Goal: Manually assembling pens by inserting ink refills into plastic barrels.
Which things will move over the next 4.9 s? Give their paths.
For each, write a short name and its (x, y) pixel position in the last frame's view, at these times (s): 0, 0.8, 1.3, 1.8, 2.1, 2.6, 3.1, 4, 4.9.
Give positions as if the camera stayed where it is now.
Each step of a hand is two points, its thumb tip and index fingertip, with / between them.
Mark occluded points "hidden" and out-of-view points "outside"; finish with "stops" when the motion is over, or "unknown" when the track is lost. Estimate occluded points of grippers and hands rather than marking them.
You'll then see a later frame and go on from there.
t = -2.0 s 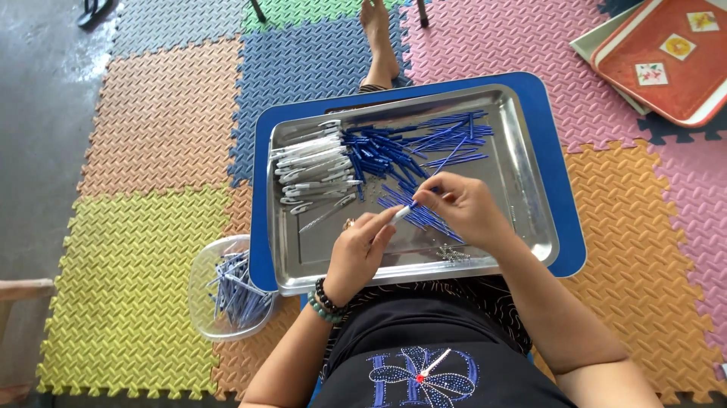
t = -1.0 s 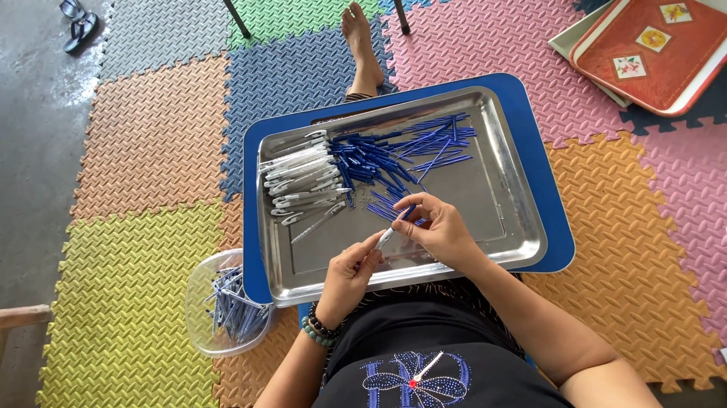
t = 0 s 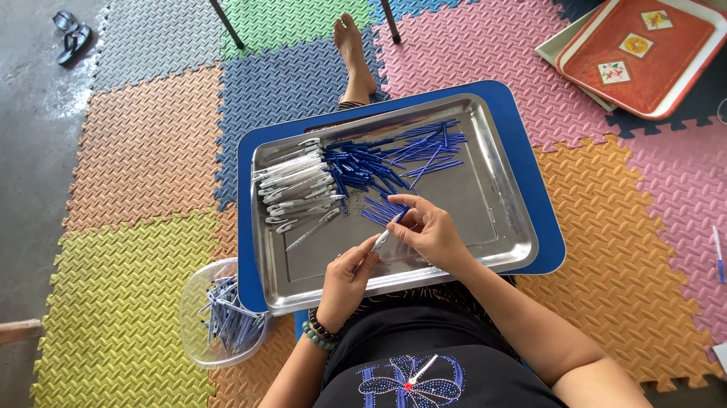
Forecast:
blue pen plunger: (399, 218) (400, 223) (404, 221) (406, 224) (407, 225) (412, 227) (419, 229) (408, 216) (408, 219)
left hand: (375, 255)/(380, 234) (378, 254)/(381, 240) (374, 259)/(378, 245) (372, 261)/(377, 247) (373, 262)/(379, 246) (372, 262)/(381, 247) (377, 265)/(382, 249) (376, 253)/(379, 236) (372, 255)/(376, 242)
right hand: (390, 231)/(390, 199) (392, 232)/(390, 208) (394, 230)/(390, 210) (398, 226)/(396, 223) (398, 230)/(396, 228) (401, 234)/(400, 230) (406, 239)/(407, 234) (416, 207)/(414, 206) (415, 203)/(415, 217)

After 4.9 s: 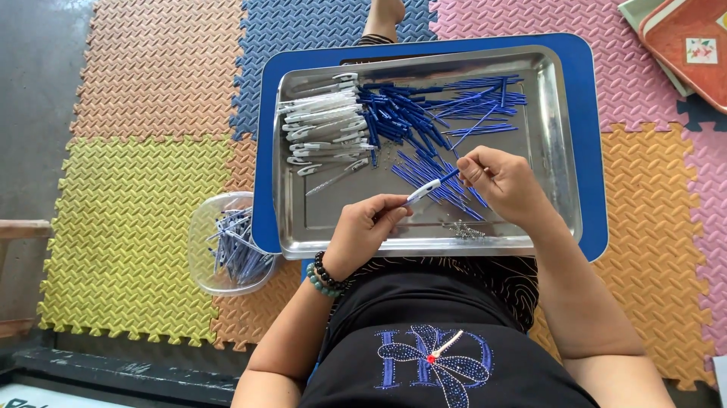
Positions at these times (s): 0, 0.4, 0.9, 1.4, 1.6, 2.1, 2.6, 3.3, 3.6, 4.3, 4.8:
pen barrel with white clip: (419, 194) (417, 193) (419, 194) (419, 194) (418, 195) (417, 195) (425, 198) (424, 194) (427, 193) (230, 197) (238, 204)
left hand: (403, 211)/(409, 197) (400, 211)/(406, 197) (401, 212)/(407, 199) (400, 211)/(407, 198) (400, 212)/(406, 199) (399, 213)/(405, 199) (402, 217)/(412, 203) (404, 211)/(412, 200) (405, 207)/(413, 197) (231, 210)/(227, 202) (251, 192)/(246, 179)
right hand: (461, 160)/(457, 176) (464, 164)/(455, 165) (459, 170)/(455, 175) (456, 168)/(458, 186) (459, 177)/(453, 173) (459, 178)/(454, 176) (455, 187)/(454, 185) (450, 185)/(449, 185) (451, 185)/(448, 184) (458, 192)/(450, 186) (529, 321)/(526, 348)

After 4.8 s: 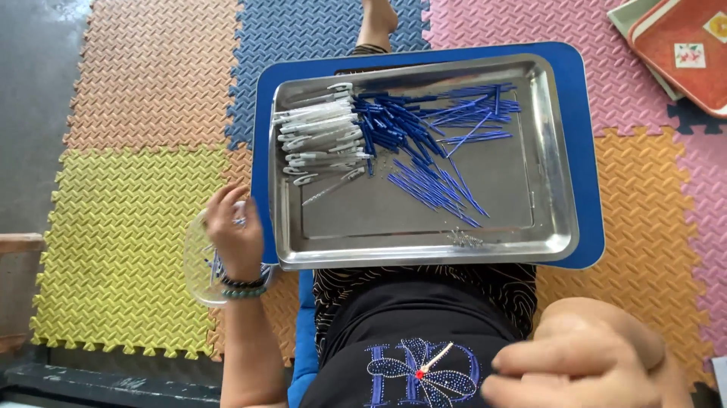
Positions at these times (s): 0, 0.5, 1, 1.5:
clear pen barrel with white clip: (333, 187) (350, 180) (369, 182) (401, 201)
left hand: (251, 200)/(246, 187) (333, 198)/(334, 179) (357, 214)/(360, 193) (406, 226)/(405, 205)
right hand: (529, 332)/(526, 359) (458, 231)/(463, 221) (444, 233)/(448, 220) (449, 225)/(448, 218)

